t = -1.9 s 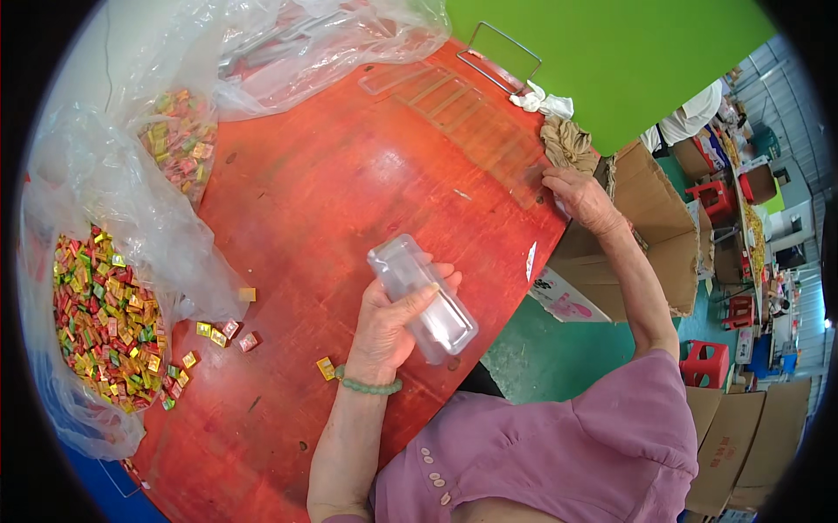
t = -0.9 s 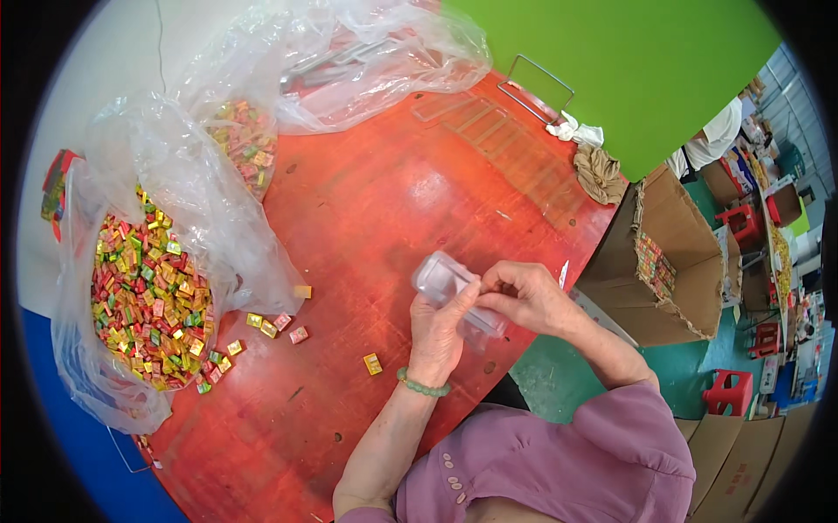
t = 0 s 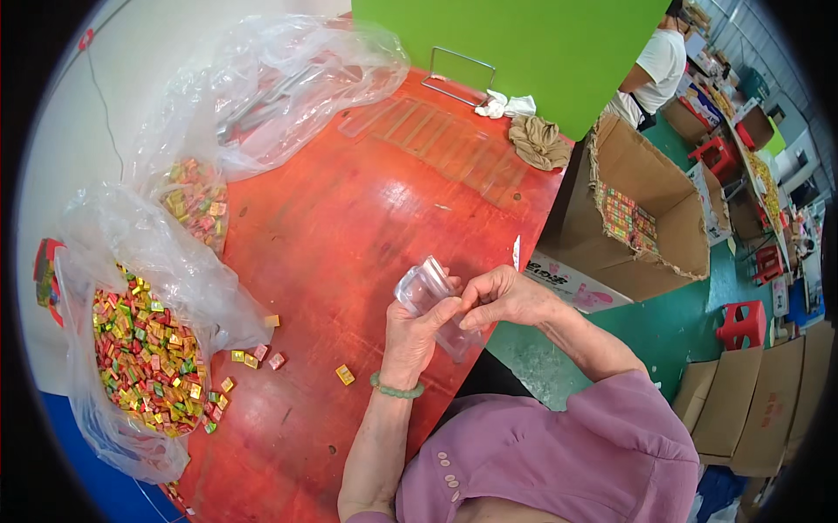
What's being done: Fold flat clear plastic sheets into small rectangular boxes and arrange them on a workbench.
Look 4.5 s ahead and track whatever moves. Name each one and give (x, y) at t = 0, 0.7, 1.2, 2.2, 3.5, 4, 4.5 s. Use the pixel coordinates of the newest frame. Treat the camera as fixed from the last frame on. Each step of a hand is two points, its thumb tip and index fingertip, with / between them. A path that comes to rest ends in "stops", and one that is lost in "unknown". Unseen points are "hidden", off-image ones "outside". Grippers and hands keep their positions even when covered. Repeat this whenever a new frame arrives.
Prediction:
stack of clear plastic trays: (436, 307) (432, 307) (430, 299) (357, 281) (360, 288) (349, 290) (348, 286)
clear plastic tray: hidden hidden hidden hidden (359, 260) (305, 172) (305, 160)
left hand: (453, 300)/(443, 270) (436, 290)/(432, 267) (439, 289)/(431, 266) (359, 264)/(351, 257) (361, 263)/(354, 250) (323, 268)/(335, 252) (325, 266)/(335, 249)
right hand: (463, 324)/(461, 315) (565, 211)/(557, 202) (506, 259)/(500, 235) (380, 273)/(383, 267) (377, 268)/(387, 263) (335, 173)/(326, 169) (334, 160)/(319, 153)

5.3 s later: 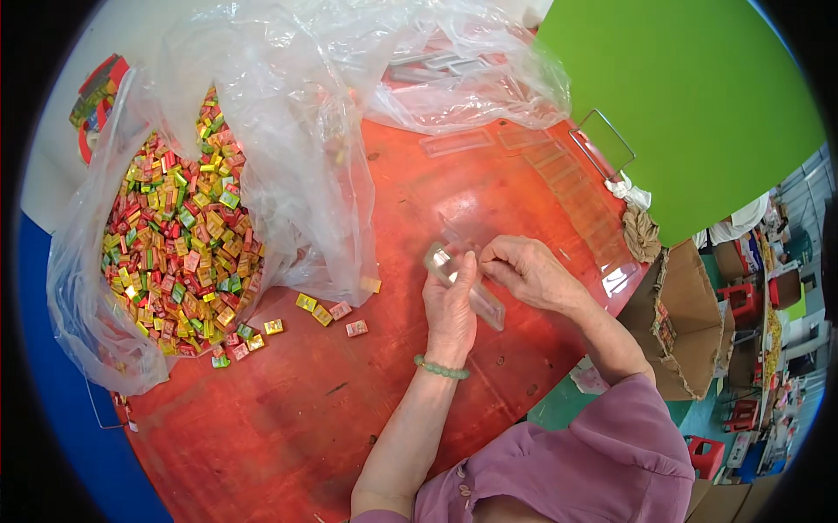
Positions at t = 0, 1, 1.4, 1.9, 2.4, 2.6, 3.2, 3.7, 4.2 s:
stack of clear plastic trays: (465, 285) (465, 280) (463, 282) (473, 280) (468, 270) (481, 270) (491, 274) (488, 281) (499, 282)
left hand: (468, 256)/(463, 243) (458, 253)/(461, 245) (462, 253)/(461, 244) (468, 260)/(456, 242) (468, 259)/(456, 239) (486, 262)/(469, 236) (501, 275)/(490, 251) (491, 275)/(481, 250) (499, 281)/(499, 256)
right hand: (488, 271)/(493, 266) (500, 174)/(488, 165) (491, 280)/(487, 270) (515, 194)/(507, 190) (487, 289)/(496, 274) (496, 300)/(500, 288) (510, 289)/(515, 293) (498, 291)/(504, 299) (506, 295)/(505, 298)

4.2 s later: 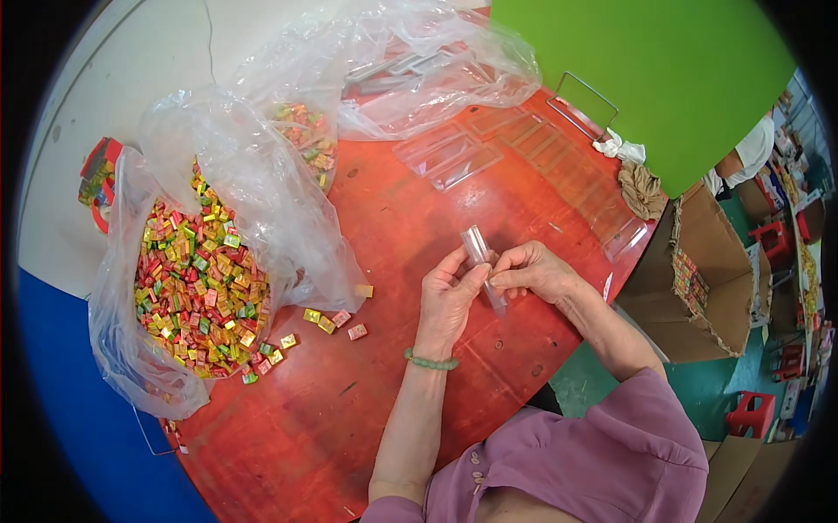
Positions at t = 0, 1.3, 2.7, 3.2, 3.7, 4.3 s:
stack of clear plastic trays: (484, 269) (491, 268) (503, 274) (449, 253) (481, 265) (474, 263)
left hand: (483, 268)/(482, 243) (486, 265)/(481, 243) (493, 270)/(492, 248) (439, 251)/(433, 237) (488, 269)/(477, 243) (470, 263)/(469, 241)
right hand: (493, 280)/(495, 284) (502, 284)/(502, 283) (511, 287)/(508, 284) (557, 240)/(541, 227) (497, 292)/(501, 280) (559, 262)/(558, 258)

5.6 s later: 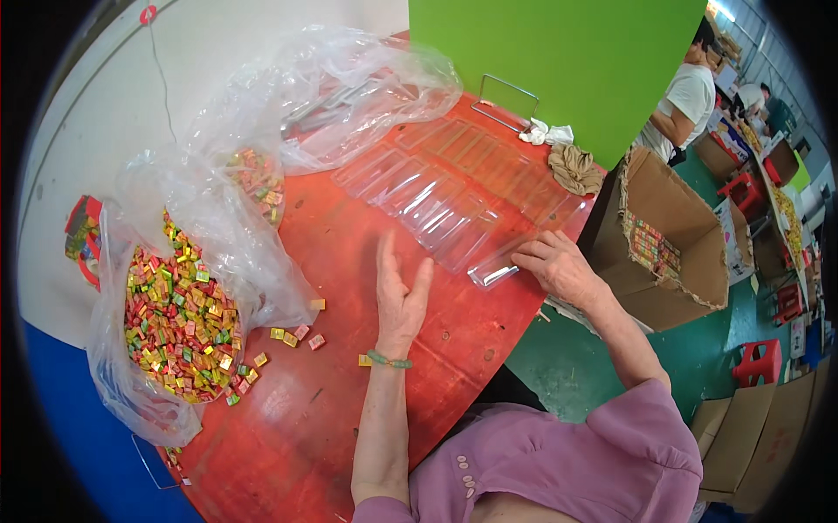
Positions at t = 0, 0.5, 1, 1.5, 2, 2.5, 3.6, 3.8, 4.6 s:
stack of clear plastic trays: hidden hidden hidden (266, 134) (267, 133) (280, 110) (297, 455) (285, 467) (285, 467)
stack of clear plastic trays: hidden hidden (318, 119) (315, 129) (320, 118) (324, 70) (423, 357) (387, 412) (437, 421)
left hand: (432, 267)/(404, 234) (446, 212)/(402, 206) (339, 170)/(316, 167) (261, 138)/(257, 140) (277, 140)/(275, 124) (287, 112)/(280, 115) (333, 453)/(320, 429) (400, 442)/(361, 407) (450, 432)/(431, 400)
right hand: (536, 270)/(519, 258) (531, 248)/(512, 232) (345, 107)/(336, 109) (322, 133)/(325, 121) (331, 131)/(332, 110) (326, 90)/(337, 72) (446, 370)/(430, 349) (412, 414)/(394, 399) (464, 432)/(461, 433)

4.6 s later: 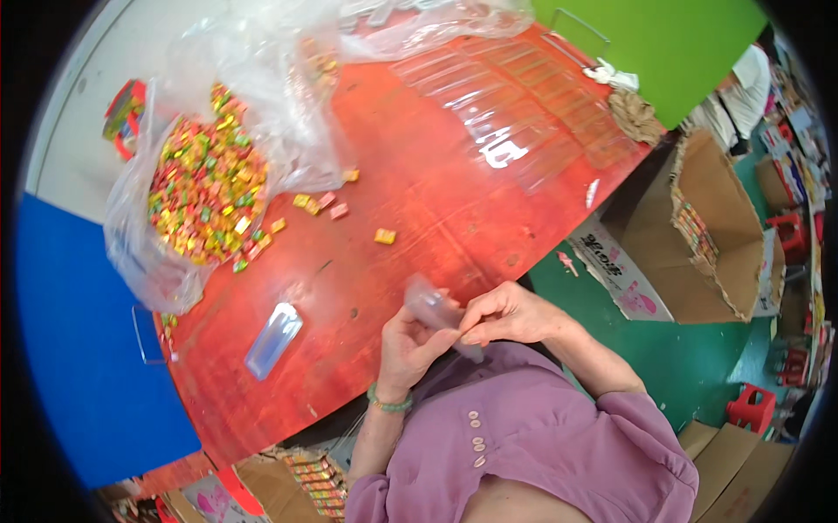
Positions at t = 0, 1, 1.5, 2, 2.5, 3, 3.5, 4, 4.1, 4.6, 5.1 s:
stack of clear plastic trays: (443, 318) (464, 289) (471, 279) (456, 296) (421, 241) (391, 167) (321, 158) (326, 160) (334, 161) (365, 159) (375, 174)
clear plastic tray: hidden hidden hidden hidden hidden (367, 92) (348, 96) (354, 96) (353, 96) (357, 87) (357, 87)
left hand: (453, 334)/(443, 293) (467, 298)/(462, 268) (472, 286)/(467, 256) (452, 299)/(450, 269) (428, 246)/(421, 227) (384, 157)/(380, 149) (303, 148)/(305, 146) (311, 151)/(311, 146) (320, 152)/(322, 147) (358, 155)/(359, 147) (365, 171)/(371, 162)
right hand: (467, 338)/(464, 339) (597, 213)/(581, 193) (532, 283)/(530, 258) (473, 326)/(473, 327) (461, 239)/(460, 243) (400, 101)/(398, 99) (371, 97)/(371, 97) (380, 98)/(379, 98) (381, 97)/(381, 95) (380, 174)/(386, 173) (397, 164)/(402, 172)

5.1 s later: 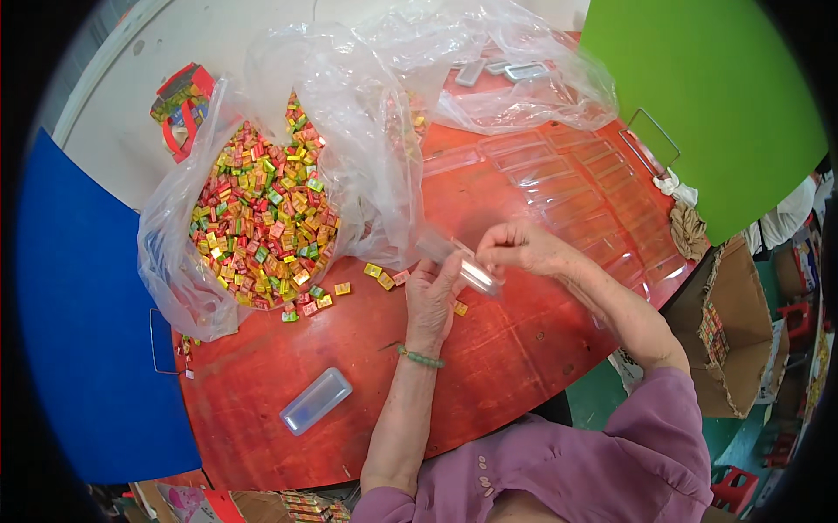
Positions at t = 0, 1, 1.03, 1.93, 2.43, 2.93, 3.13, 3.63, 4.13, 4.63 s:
stack of clear plastic trays: (458, 264) (465, 263) (468, 263) (453, 262) (457, 260) (474, 272) (457, 268) (459, 267) (475, 274) (478, 275)
clear plastic tray: (469, 255) (458, 177) stops
clear plastic tray: hidden hidden hidden (473, 210) (458, 198) (465, 196) stops
clear plastic tray: hidden hidden hidden hidden hidden hidden (477, 231) (472, 215) stops
left hand: (448, 257)/(452, 246) (456, 257)/(456, 243) (457, 258)/(458, 244) (445, 252)/(449, 249) (450, 250)/(452, 245) (471, 267)/(472, 251) (453, 261)/(456, 252) (451, 255)/(456, 252) (474, 268)/(475, 251) (486, 270)/(477, 257)
right hand: (482, 259)/(485, 267) (475, 259)/(480, 259) (479, 264)/(483, 264) (504, 212)/(504, 210) (492, 219)/(494, 215) (497, 287)/(496, 287) (504, 253)/(502, 252) (506, 227)/(503, 220) (496, 288)/(500, 294) (510, 285)/(506, 284)

